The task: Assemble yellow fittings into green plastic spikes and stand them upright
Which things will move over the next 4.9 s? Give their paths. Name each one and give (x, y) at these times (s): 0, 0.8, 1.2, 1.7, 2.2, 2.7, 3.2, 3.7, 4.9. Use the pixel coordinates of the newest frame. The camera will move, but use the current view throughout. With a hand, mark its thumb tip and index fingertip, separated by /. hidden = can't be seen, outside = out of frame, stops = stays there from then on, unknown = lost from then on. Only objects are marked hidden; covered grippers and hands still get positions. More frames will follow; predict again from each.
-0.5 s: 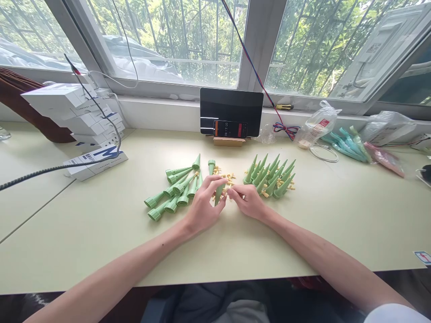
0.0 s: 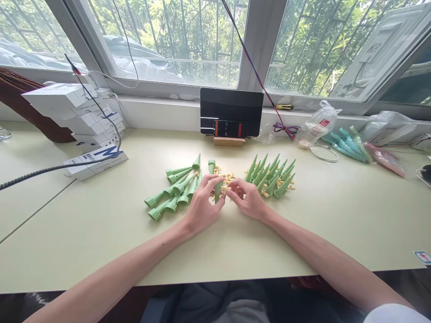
right hand: (227, 191)/(229, 190) (229, 188)/(231, 196) (227, 190)/(230, 194) (229, 188)/(233, 199) (227, 191)/(229, 195) (229, 189)/(235, 200) (227, 191)/(229, 193) (230, 189)/(235, 200) (227, 191)/(229, 194)

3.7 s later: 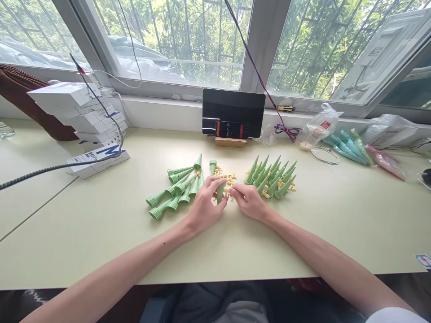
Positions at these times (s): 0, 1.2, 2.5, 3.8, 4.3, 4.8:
right hand: (231, 189)/(236, 200) (229, 191)/(231, 194) (229, 190)/(230, 192) (231, 189)/(232, 196) stops

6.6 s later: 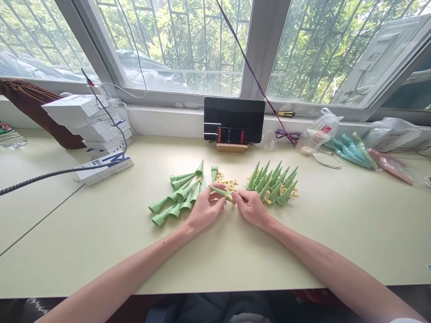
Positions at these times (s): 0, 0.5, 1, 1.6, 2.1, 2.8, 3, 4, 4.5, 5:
green plastic spike: (222, 193) (222, 192) (224, 194) (233, 197) (232, 197) (230, 194) (235, 195) (236, 196) (236, 198) (246, 187)
left hand: (229, 197)/(227, 190) (227, 196)/(227, 192) (227, 199)/(227, 197) (230, 203)/(228, 192) (233, 205)/(230, 192) (228, 202)/(226, 190) (227, 199)/(228, 195) (227, 203)/(230, 203) (228, 204)/(232, 203) (227, 199)/(227, 192)
right hand: (232, 192)/(236, 206) (233, 202)/(237, 207) (236, 203)/(235, 200) (239, 197)/(238, 199) (245, 191)/(241, 193) (241, 188)/(238, 191) (243, 186)/(240, 191) (240, 184)/(240, 193) (239, 185)/(239, 194) (255, 183)/(252, 187)

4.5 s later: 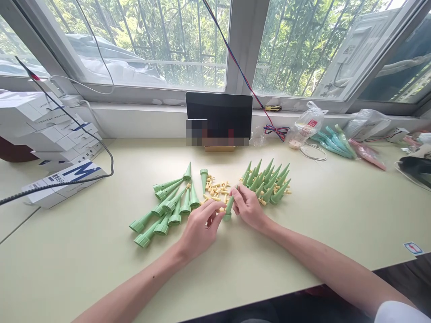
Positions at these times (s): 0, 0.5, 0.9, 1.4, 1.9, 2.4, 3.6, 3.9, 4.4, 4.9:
green plastic spike: (230, 205) (240, 194) (246, 189) (245, 190) (250, 190) stops
left hand: (222, 212)/(226, 211) (220, 206)/(220, 199) (219, 207)/(222, 206) (220, 207)/(222, 206) (220, 208)/(224, 206) (217, 204)/(223, 203) (220, 209)/(224, 205) (220, 210)/(224, 207) (220, 214)/(223, 216) (221, 217)/(228, 220)
right hand: (233, 190)/(233, 199) (250, 188)/(247, 192) (253, 179)/(251, 183) (247, 184)/(244, 187) (248, 185)/(247, 177) (224, 209)/(218, 209) (225, 206)/(220, 200) (222, 210)/(215, 197) (222, 202)/(214, 195) (206, 171)/(202, 167)

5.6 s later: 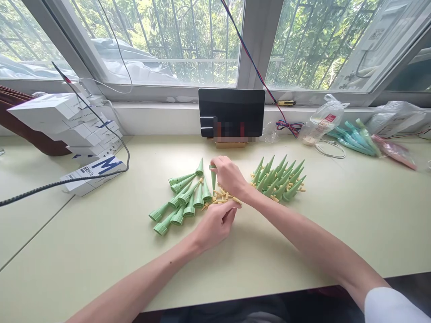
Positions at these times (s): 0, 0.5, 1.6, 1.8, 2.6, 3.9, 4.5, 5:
green plastic spike: (213, 177) (228, 191) (226, 198) (222, 195) (219, 194) (223, 198) stops
left hand: (234, 210)/(243, 211) (233, 205)/(236, 200) (231, 197)/(229, 182) (228, 192)/(221, 181) (220, 186)/(219, 181) (225, 187)/(222, 185) stops
right hand: (215, 168)/(210, 170) (240, 180)/(238, 178) (234, 193)/(224, 187) (237, 191)/(228, 184) (232, 198)/(233, 198) (235, 191)/(233, 192) (235, 192)/(227, 189) (235, 191)/(228, 189)

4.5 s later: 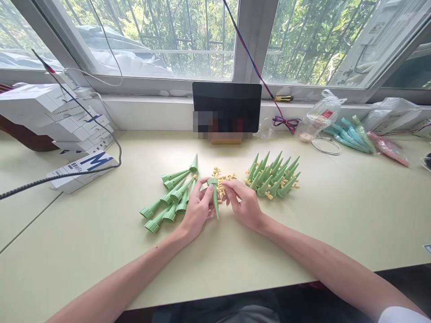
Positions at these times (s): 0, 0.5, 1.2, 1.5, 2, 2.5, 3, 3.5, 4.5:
right hand: (228, 190)/(220, 187) (228, 189)/(221, 186) (228, 188)/(223, 186) (227, 189)/(225, 187) (225, 189)/(223, 191) (228, 187)/(224, 186) (227, 187)/(225, 188) (226, 186)/(227, 193) (227, 187)/(232, 199)

